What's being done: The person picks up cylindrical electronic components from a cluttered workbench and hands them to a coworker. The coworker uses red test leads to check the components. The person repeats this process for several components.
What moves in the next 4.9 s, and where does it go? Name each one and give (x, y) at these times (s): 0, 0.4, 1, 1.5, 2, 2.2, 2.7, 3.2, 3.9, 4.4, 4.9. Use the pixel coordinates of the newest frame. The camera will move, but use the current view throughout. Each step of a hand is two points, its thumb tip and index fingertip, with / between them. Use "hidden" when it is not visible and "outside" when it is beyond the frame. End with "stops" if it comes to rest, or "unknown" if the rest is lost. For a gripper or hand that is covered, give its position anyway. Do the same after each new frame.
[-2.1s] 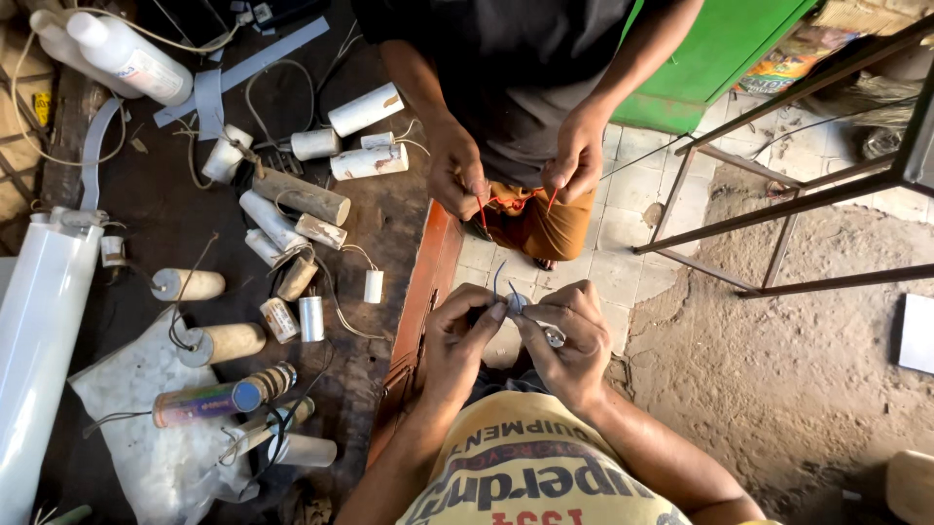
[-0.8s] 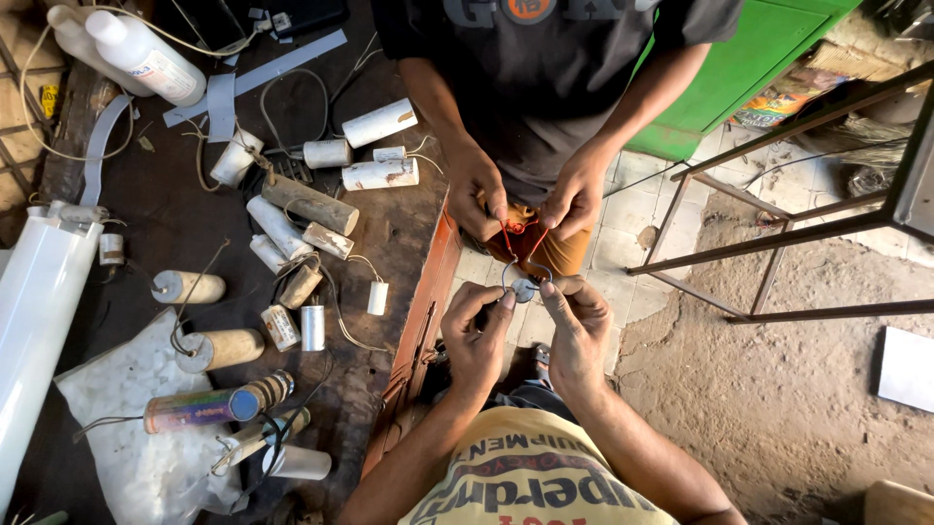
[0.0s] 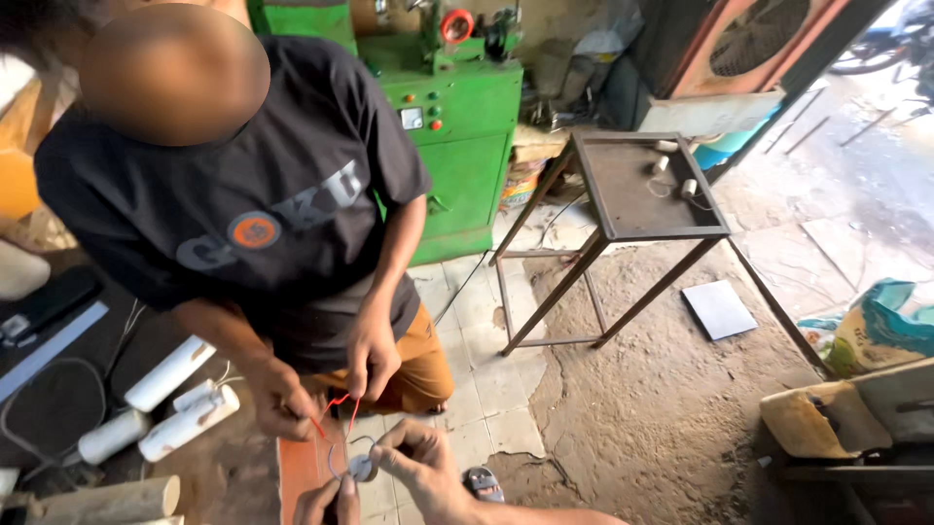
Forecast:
small grey capacitor with dark wires: (362, 467) (366, 472) (380, 488) (403, 485) (412, 477) (471, 421) (609, 217) hidden hidden hidden hidden
small white capacitor with pale wires: outside outside outside outside outside outside outside outside outside outside (348, 519)
left hand: (349, 476)/(342, 474) (354, 482)/(348, 482) (368, 498)/(366, 499) (388, 509)/(383, 501) (390, 513)/(382, 496) outside/(362, 521) outside outside outside outside outside/(332, 511)
right hand: (379, 447)/(380, 451) (384, 457)/(387, 464) (401, 470)/(404, 476) (425, 474)/(430, 474) (430, 470)/(434, 472) (485, 408)/(482, 405) (564, 289)/(569, 278) (431, 507)/(423, 495) (434, 498)/(430, 483) (413, 485)/(409, 474) (340, 508)/(340, 503)

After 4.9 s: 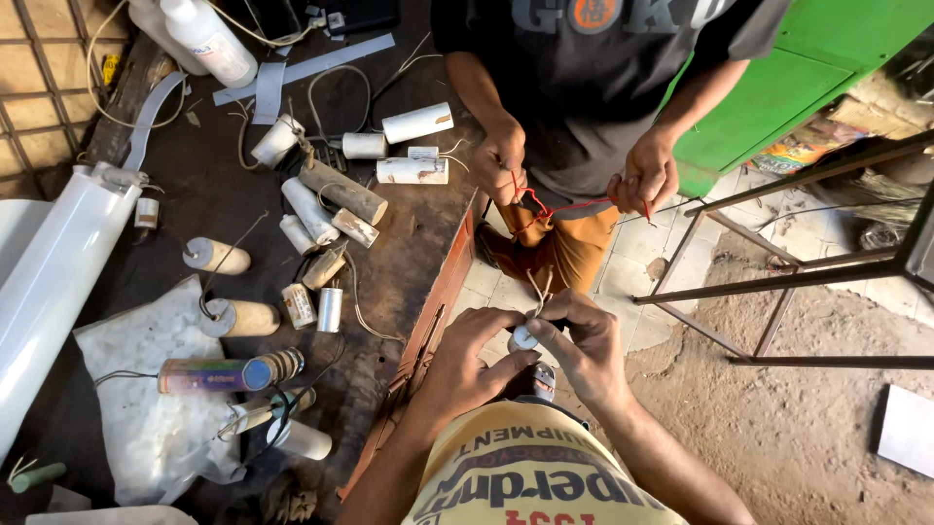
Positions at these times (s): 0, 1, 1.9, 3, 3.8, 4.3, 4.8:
small white capacitor with pale wires: (524, 338) hidden (551, 330) (548, 332) stops
left hand: (535, 361)/(525, 323) (556, 347)/(551, 329) (545, 310)/(542, 303) (537, 325)/(535, 309) (533, 325)/(531, 310) (534, 327)/(531, 314) (541, 330)/(540, 319)
right hand: (530, 326)/(530, 323) (570, 341)/(563, 336) (566, 335)/(565, 335) (562, 334)/(557, 331) (558, 333)/(557, 334) (558, 335)/(556, 334) (562, 342)/(561, 338)

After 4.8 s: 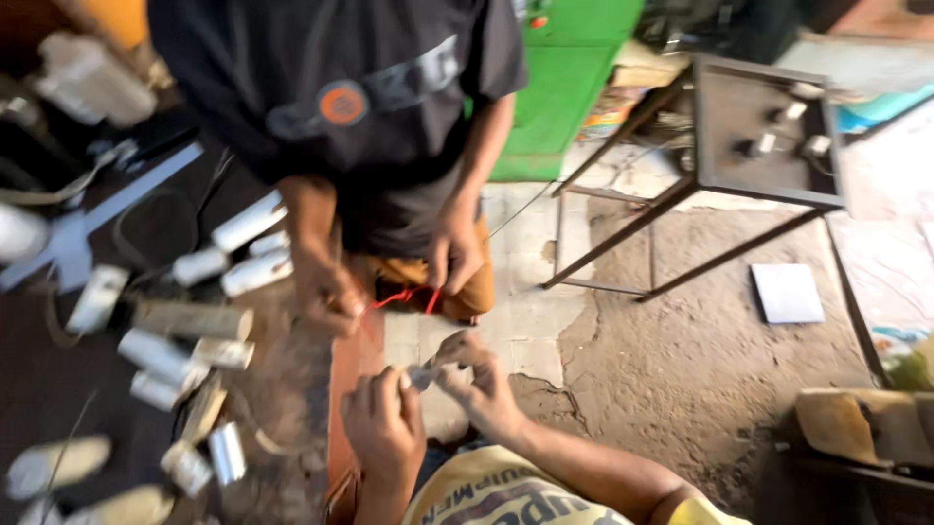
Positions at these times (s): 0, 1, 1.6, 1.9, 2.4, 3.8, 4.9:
small white capacitor with pale wires: (419, 376) (424, 382) (422, 373) (430, 374) (432, 375) (444, 375) (476, 378)
left hand: (410, 375)/(404, 366) (407, 380)/(401, 368) (412, 381)/(404, 365) (419, 379)/(411, 363) (426, 382)/(420, 362) (423, 373)/(416, 368) (456, 376)/(452, 361)
right hand: (437, 374)/(435, 370) (433, 380)/(432, 376) (442, 371)/(440, 367) (443, 377)/(437, 370) (447, 368)/(444, 360) (460, 355)/(464, 365) (486, 373)/(488, 371)

